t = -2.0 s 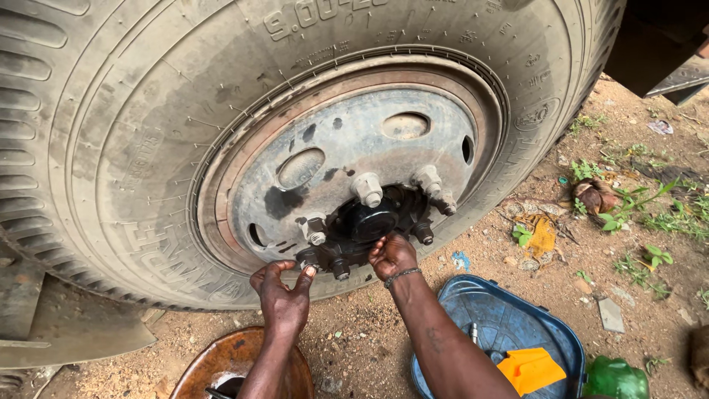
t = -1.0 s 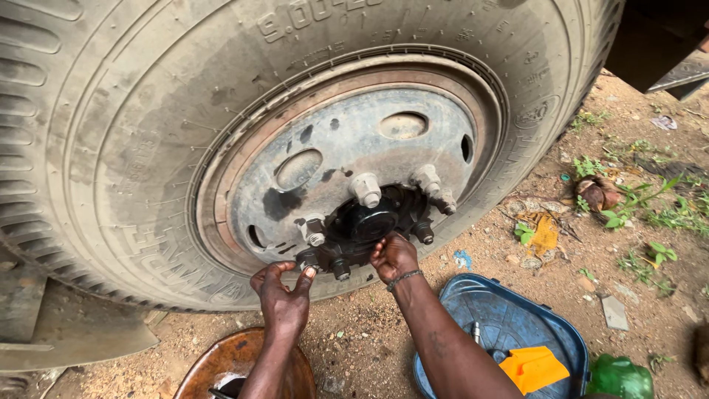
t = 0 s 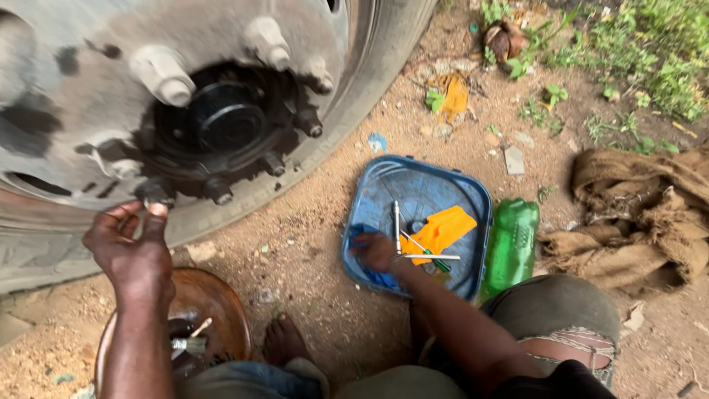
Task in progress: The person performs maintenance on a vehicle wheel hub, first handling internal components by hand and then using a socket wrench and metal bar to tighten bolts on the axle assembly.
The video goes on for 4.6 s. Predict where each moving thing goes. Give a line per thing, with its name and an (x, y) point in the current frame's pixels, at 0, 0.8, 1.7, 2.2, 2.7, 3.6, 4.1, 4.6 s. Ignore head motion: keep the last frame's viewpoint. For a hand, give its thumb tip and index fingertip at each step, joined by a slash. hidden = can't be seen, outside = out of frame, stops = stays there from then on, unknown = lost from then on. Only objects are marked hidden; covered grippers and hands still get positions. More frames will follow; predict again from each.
metal T-handle socket wrench: (398, 238) (394, 235) (348, 235) (286, 198) (279, 188) (279, 188) stops
left hand: (164, 212)/(139, 208) (141, 236)/(118, 231) (160, 210)/(146, 211) (170, 216)/(154, 218) (171, 220)/(153, 220) (166, 222)/(150, 222) stops
right hand: (357, 251)/(355, 250) (390, 263)/(387, 254) (367, 229)/(359, 217) (315, 190)/(317, 176) (323, 186)/(322, 191) (311, 176)/(312, 186) (311, 170)/(302, 183) (309, 185)/(313, 189)

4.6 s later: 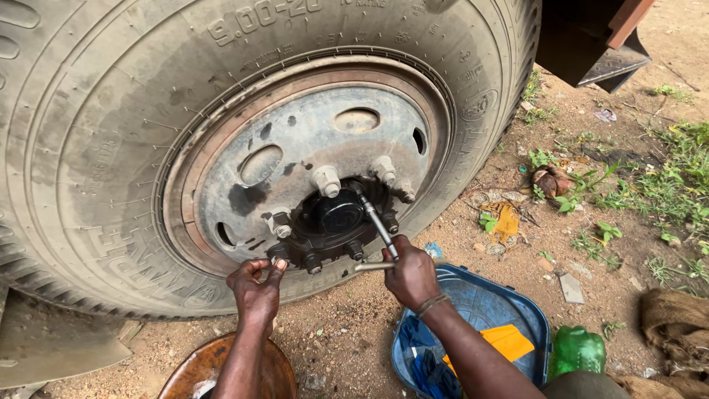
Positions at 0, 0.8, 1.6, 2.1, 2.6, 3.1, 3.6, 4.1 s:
metal T-handle socket wrench: (385, 237) (375, 264) (321, 258) (327, 256) (333, 259) (334, 254) (324, 280) (325, 260)
left hand: (284, 264)/(271, 264) (285, 263)/(271, 264) (286, 266)/(271, 262) (282, 265)/(270, 264) (280, 268)/(274, 268) (272, 268)/(260, 261) (253, 270)/(245, 266) (260, 271)/(252, 265)
right hand: (390, 251)/(391, 255) (381, 281)/(382, 284) (331, 271)/(335, 275) (337, 255)/(328, 267) (342, 259)/(335, 270) (347, 278)/(345, 275) (332, 292)/(331, 299) (336, 272)/(336, 281)

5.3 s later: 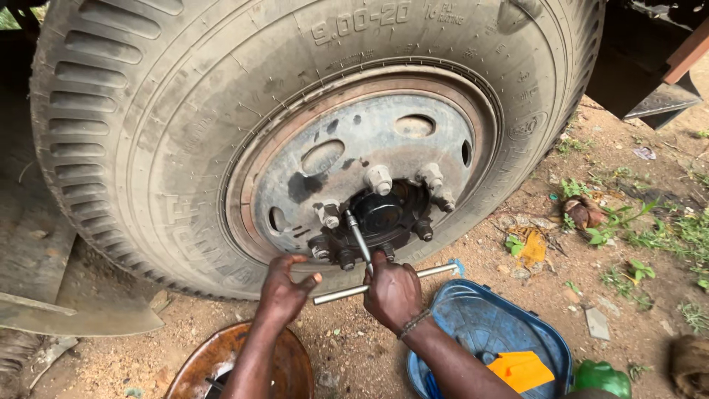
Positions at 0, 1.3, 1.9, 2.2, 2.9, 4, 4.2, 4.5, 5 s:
metal T-handle socket wrench: (364, 252) (415, 258) (411, 233) (408, 235) (391, 257) (360, 249) (378, 253) (414, 244) (409, 238)
left hand: (321, 278)/(307, 260) (416, 289)/(401, 254) (417, 260)/(405, 236) (426, 261)/(431, 245) (400, 288)/(377, 246) (368, 275)/(368, 246) (387, 280)/(368, 240) (417, 270)/(400, 236) (416, 267)/(402, 236)
right hand: (374, 267)/(373, 273) (413, 286)/(422, 274) (418, 261)/(421, 251) (408, 267)/(412, 256) (403, 287)/(409, 276) (361, 283)/(366, 262) (383, 286)/(390, 270) (420, 274)/(428, 263) (418, 271)/(422, 258)

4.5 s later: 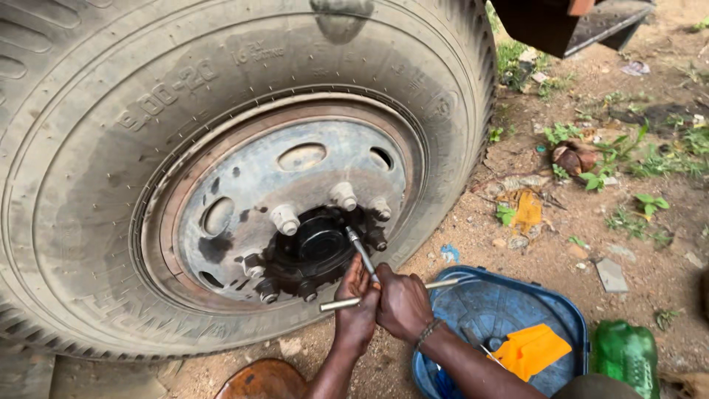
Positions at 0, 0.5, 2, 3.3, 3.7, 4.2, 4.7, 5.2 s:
metal T-handle socket wrench: (368, 264) (364, 257) (327, 269) (331, 264) (325, 266) (327, 264) (339, 266) (323, 264)
left hand: (377, 290)/(357, 256) (375, 286)/(359, 255) (323, 287)/(318, 257) (246, 292)/(242, 284) (326, 301)/(323, 270) (339, 280)/(324, 251) (354, 289)/(322, 257) (330, 280)/(317, 254)
right hand: (376, 295)/(382, 282) (378, 290)/(379, 275) (343, 288)/(343, 275) (329, 286)/(337, 292) (338, 292)/(342, 281) (329, 292)/(340, 285) (350, 298)/(353, 289) (327, 287)/(334, 275)

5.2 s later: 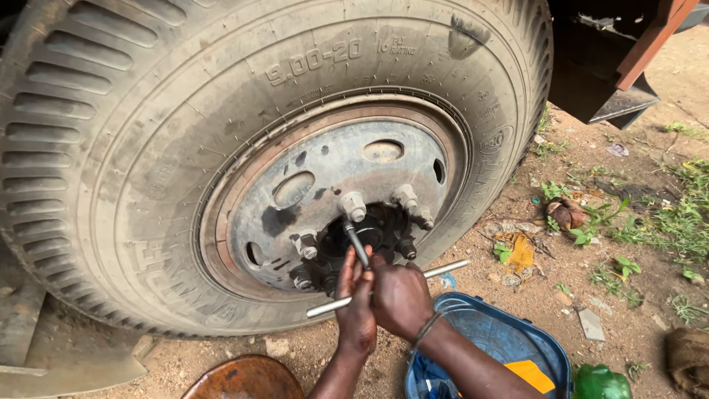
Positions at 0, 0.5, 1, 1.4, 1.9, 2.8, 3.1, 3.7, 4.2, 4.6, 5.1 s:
metal T-handle socket wrench: (363, 258) (363, 269) (394, 259) (396, 250) (404, 251) (397, 251) (400, 252) (400, 251) (395, 254) (405, 262) (397, 256)
left hand: (369, 274)/(354, 248) (372, 282)/(362, 242) (403, 279)/(378, 243) (405, 274)/(387, 240) (354, 261)/(338, 232) (305, 247)/(306, 243) (303, 247)/(303, 243) (301, 246)/(301, 243) (312, 250)/(310, 248) (382, 279)/(371, 251) (413, 279)/(387, 245)
right hand: (369, 279)/(375, 270) (357, 292)/(368, 278) (405, 281)/(405, 277) (409, 278)/(409, 263) (408, 258)/(400, 269) (399, 262)/(406, 265) (406, 256)/(397, 269) (408, 268)/(411, 269) (387, 272)/(395, 278) (407, 276)/(413, 272) (395, 283)/(406, 270)

